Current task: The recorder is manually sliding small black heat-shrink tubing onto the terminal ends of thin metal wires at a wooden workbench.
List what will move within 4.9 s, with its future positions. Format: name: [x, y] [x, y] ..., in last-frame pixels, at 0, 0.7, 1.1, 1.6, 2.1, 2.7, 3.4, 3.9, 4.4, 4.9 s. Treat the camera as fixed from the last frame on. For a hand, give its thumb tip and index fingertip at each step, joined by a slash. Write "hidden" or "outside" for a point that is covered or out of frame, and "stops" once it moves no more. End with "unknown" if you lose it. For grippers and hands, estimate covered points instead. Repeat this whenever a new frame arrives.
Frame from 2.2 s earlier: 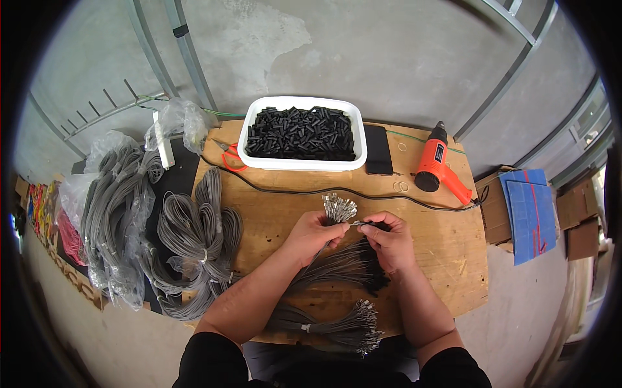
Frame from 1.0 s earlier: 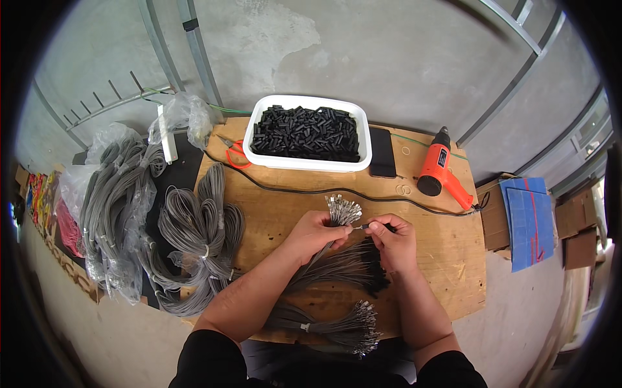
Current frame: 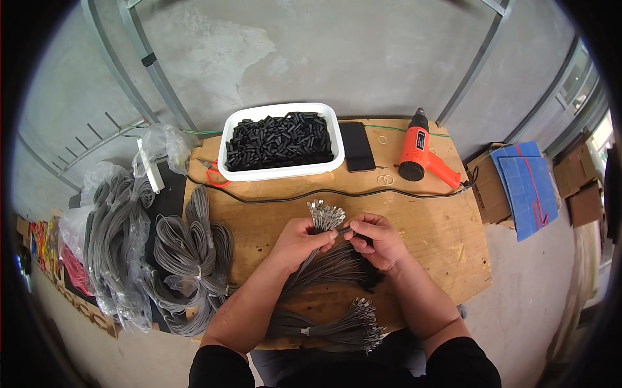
handful of black heat-shrink tubes: [364, 239] [370, 222] [365, 227] [374, 225] [366, 222] [370, 223] [366, 224] [367, 235] [379, 229] [372, 223]
right hand: [355, 222]/[350, 224] [356, 220]/[354, 219] [347, 228]/[349, 231] [371, 206]/[359, 201] [355, 222]/[353, 217] [355, 223]/[351, 220] [361, 217]/[354, 213] [360, 218]/[354, 223] [367, 212]/[363, 215] [355, 225]/[354, 224]

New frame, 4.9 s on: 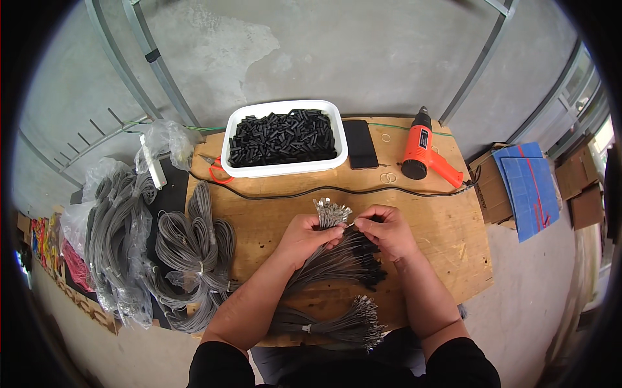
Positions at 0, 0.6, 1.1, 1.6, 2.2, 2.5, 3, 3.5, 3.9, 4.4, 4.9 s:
handful of black heat-shrink tubes: [375, 220] [381, 219] [396, 211] [374, 229] [371, 219] [373, 217] [373, 218] [373, 218] [371, 229] [369, 233] [369, 234]
right hand: [357, 222]/[357, 221] [380, 201]/[369, 194] [397, 193]/[390, 190] [367, 215]/[358, 205] [358, 219]/[354, 213] [358, 217]/[355, 211] [358, 217]/[357, 214] [360, 216]/[359, 214] [365, 212]/[360, 216] [362, 215]/[357, 220] [361, 218]/[356, 221]

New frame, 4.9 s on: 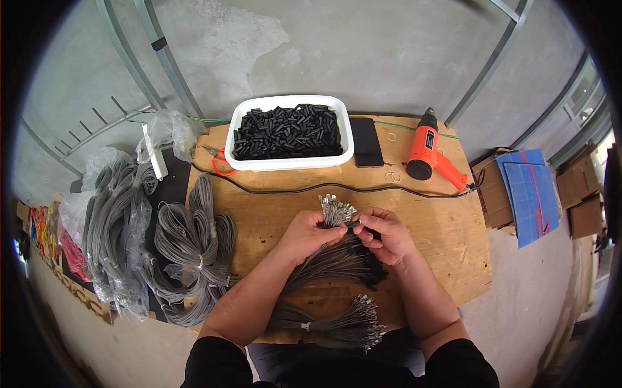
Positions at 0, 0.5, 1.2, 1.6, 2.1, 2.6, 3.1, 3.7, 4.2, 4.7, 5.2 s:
handful of black heat-shrink tubes: [372, 233] [370, 237] hidden hidden hidden [377, 216] [374, 217] [368, 226] [379, 223] [388, 221] [372, 217]
right hand: [365, 216]/[359, 219] [359, 244]/[359, 236] [368, 215]/[368, 224] [361, 218]/[354, 213] [356, 223]/[355, 220] [364, 215]/[357, 206] [360, 218]/[362, 215] [354, 226]/[357, 222] [367, 214]/[364, 215] [384, 201]/[376, 191] [361, 219]/[359, 211]

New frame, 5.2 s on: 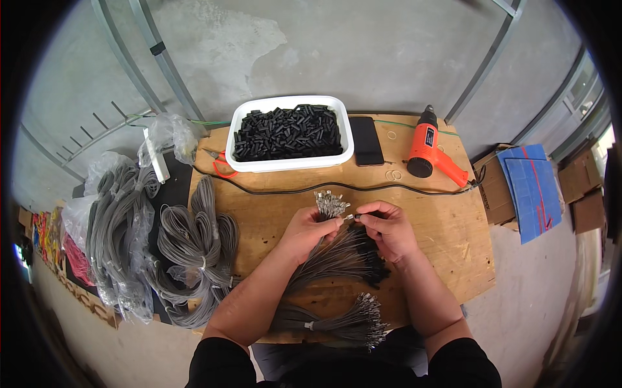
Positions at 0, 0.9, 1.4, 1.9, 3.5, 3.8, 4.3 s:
handful of black heat-shrink tubes: [373, 215] [376, 216] [366, 217] [375, 227] [374, 221] [392, 213] [387, 216]
right hand: [363, 218]/[360, 210] [362, 214]/[360, 209] [369, 210]/[365, 207] [368, 211]/[363, 214] [359, 220]/[360, 223] [395, 195]/[384, 191] [385, 198]/[378, 196]

